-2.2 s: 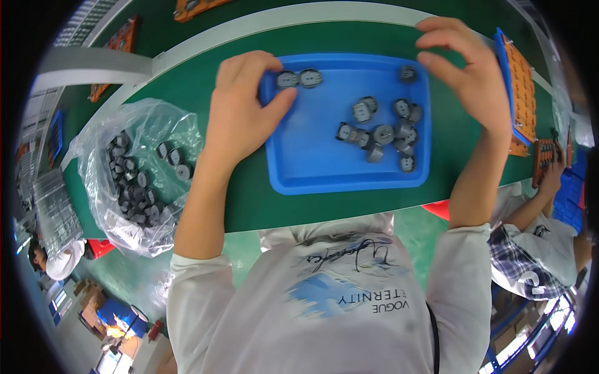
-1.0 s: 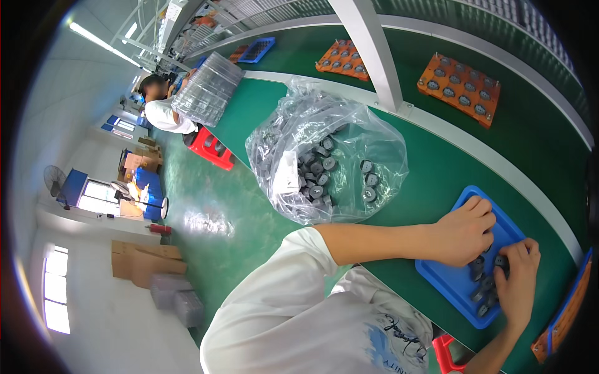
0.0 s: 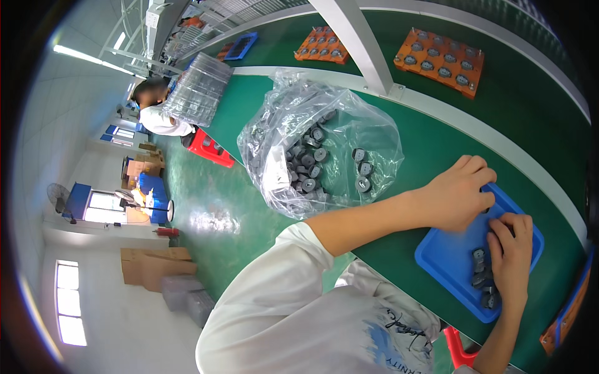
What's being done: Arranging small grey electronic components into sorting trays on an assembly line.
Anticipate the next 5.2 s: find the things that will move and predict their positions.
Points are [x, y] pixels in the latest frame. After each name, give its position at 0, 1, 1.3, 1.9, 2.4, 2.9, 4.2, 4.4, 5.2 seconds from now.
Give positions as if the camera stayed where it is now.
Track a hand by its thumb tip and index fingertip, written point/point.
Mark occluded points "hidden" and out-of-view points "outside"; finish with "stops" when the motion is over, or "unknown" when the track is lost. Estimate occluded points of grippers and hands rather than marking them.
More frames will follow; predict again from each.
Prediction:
small grey component: hidden [492, 211] [497, 214] [482, 203] [485, 204] [488, 206] [499, 222] [498, 224] [495, 208]
left hand: [476, 211]/[481, 204] [466, 195]/[480, 187] [469, 201]/[484, 193] [470, 202]/[476, 194] [473, 202]/[479, 194] [474, 203]/[479, 194] [465, 196]/[475, 187] [472, 214]/[485, 211] [467, 192]/[481, 179]
right hand: [493, 237]/[496, 225] [491, 225]/[495, 220] [495, 228]/[499, 219] [489, 224]/[490, 214] [484, 223]/[485, 212] [491, 218]/[494, 212] [523, 226]/[528, 212] [501, 234]/[505, 222] [494, 219]/[498, 212]

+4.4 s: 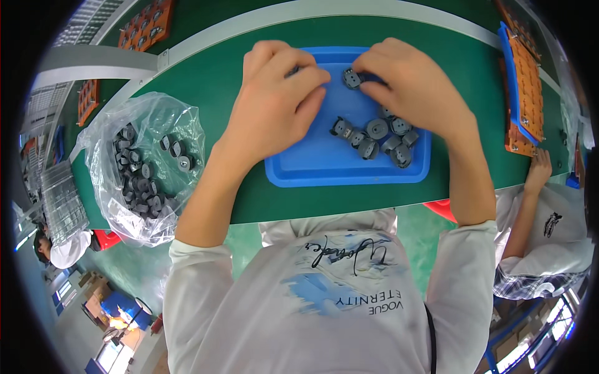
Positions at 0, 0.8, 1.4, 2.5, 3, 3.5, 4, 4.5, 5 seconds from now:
small grey component: [352, 79] [335, 66] hidden hidden hidden hidden hidden hidden [334, 66]
small grey component: [380, 90] [380, 90] [380, 90] hidden hidden [355, 67] stops
small grey component: [390, 107] [390, 107] [390, 107] [387, 88] hidden hidden hidden [379, 68] [379, 68]
small grey component: [342, 128] [342, 128] [342, 128] [342, 128] [342, 128] [342, 128] [342, 128] [342, 128] [310, 114]
small grey component: [357, 137] [357, 137] [357, 137] [357, 137] [357, 137] [357, 137] [357, 137] [357, 137] [329, 116]
left hand: [312, 92]/[322, 78] [291, 77]/[295, 54] [319, 99]/[326, 78] [353, 99]/[356, 96] [357, 75]/[362, 71] [345, 73]/[346, 68] [348, 75]/[349, 72] [337, 100]/[345, 83] [305, 126]/[313, 107]
right hand: [368, 85]/[362, 70] [347, 77]/[345, 67] [406, 91]/[396, 67] [397, 98]/[397, 79] [387, 81]/[390, 69] [378, 76]/[376, 65] [386, 70]/[384, 68] [423, 93]/[426, 80] [417, 107]/[408, 91]

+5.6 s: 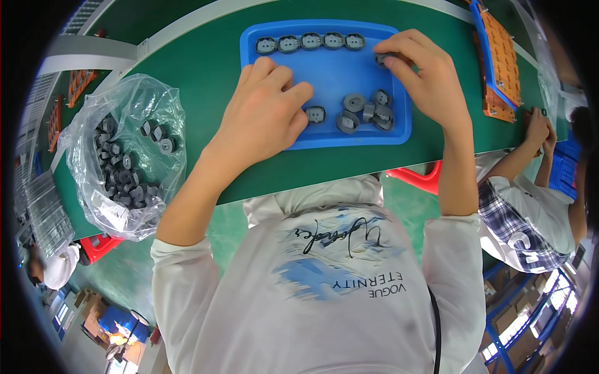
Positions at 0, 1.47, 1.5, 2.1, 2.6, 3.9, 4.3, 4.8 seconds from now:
small grey component: [384, 58] [376, 44] stops
small grey component: hidden [284, 88] [282, 87] [275, 61] hidden hidden hidden hidden
small grey component: [315, 115] [315, 115] [315, 115] [311, 99] [316, 82] hidden [290, 59] [290, 59]
left hand: [295, 110]/[301, 98] [276, 100]/[275, 93] [274, 98]/[273, 91] [268, 71]/[265, 64] [302, 48]/[293, 24] [305, 71]/[305, 59] [288, 69]/[285, 48] [293, 71]/[286, 41]
right hand: [383, 64]/[381, 53] [354, 105]/[347, 84] [342, 119]/[337, 99] [326, 105]/[321, 89] [331, 87]/[330, 70] [369, 134]/[365, 113] [370, 133]/[358, 105] [369, 113]/[361, 89]

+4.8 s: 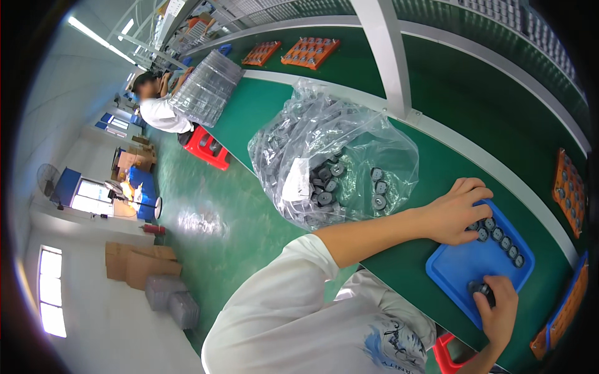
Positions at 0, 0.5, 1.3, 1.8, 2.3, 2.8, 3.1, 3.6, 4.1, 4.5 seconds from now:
small grey component: hidden hidden hidden [482, 270] [479, 270] [487, 248] [486, 245] [489, 242] [492, 245] [491, 246]
left hand: [472, 236]/[486, 217] [481, 278]/[497, 256] [454, 262]/[453, 252] [447, 263]/[457, 255] [446, 259]/[455, 253] [447, 246]/[453, 243] [449, 240]/[454, 237] stops
right hand: [480, 298]/[490, 280] [499, 281]/[510, 260] [483, 261]/[497, 252] [476, 277]/[485, 267] [477, 283]/[479, 274] [484, 262]/[485, 252] [485, 259]/[485, 249] [492, 258]/[497, 246] [488, 257]/[495, 250] [483, 270]/[489, 263]

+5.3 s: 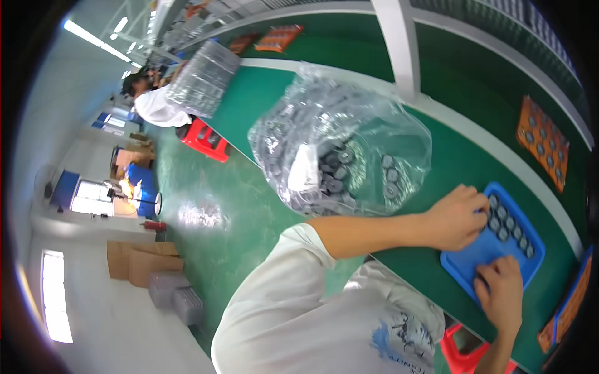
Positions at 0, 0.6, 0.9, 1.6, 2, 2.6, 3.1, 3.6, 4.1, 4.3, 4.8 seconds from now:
small grey component: [480, 267] [478, 258] [482, 250] [487, 234] [483, 232] stops
small grey component: hidden hidden hidden hidden hidden hidden hidden hidden [477, 261] [480, 266] [499, 268]
left hand: [471, 232]/[473, 226] [468, 227]/[468, 222] [468, 228]/[469, 222] [465, 223]/[468, 219] [461, 223]/[466, 219] [463, 225]/[470, 215] [491, 282]/[511, 261] [458, 245]/[465, 234] [465, 259]/[465, 250] [463, 259]/[463, 249] [460, 254]/[460, 247]
right hand: [478, 283]/[483, 268] [477, 269]/[483, 261] [482, 263]/[487, 254] [484, 248]/[487, 243] [483, 247]/[484, 241] [505, 282]/[516, 258] [502, 273]/[510, 259] [509, 270]/[513, 255] [475, 266]/[479, 258] [474, 270]/[482, 262] [493, 272]/[501, 265]

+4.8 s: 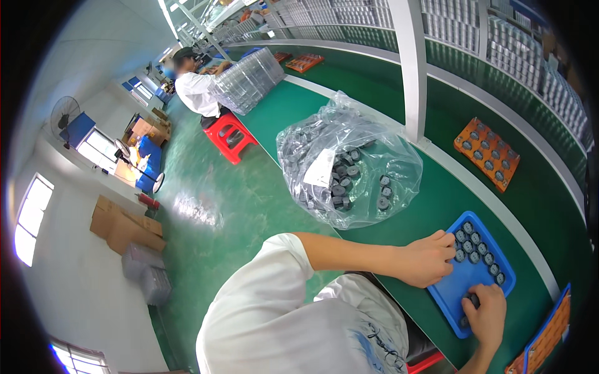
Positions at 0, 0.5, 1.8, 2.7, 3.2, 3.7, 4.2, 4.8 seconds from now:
small grey component: [472, 299] [480, 296] [459, 284] [450, 284] [450, 280] [451, 276] [447, 266] [448, 264]
left hand: [437, 279]/[438, 272] [438, 262]/[441, 259] [437, 260]/[439, 256] [430, 277]/[431, 269] [435, 270]/[436, 263] [436, 268]/[435, 261] [430, 257]/[434, 251] [432, 258]/[439, 251]
right hand: [466, 303]/[474, 297] [474, 303]/[479, 297] [452, 286]/[459, 280] [445, 298]/[458, 283] [448, 294]/[454, 285] [452, 288]/[456, 283] [447, 279]/[451, 273] [444, 276]/[450, 269]

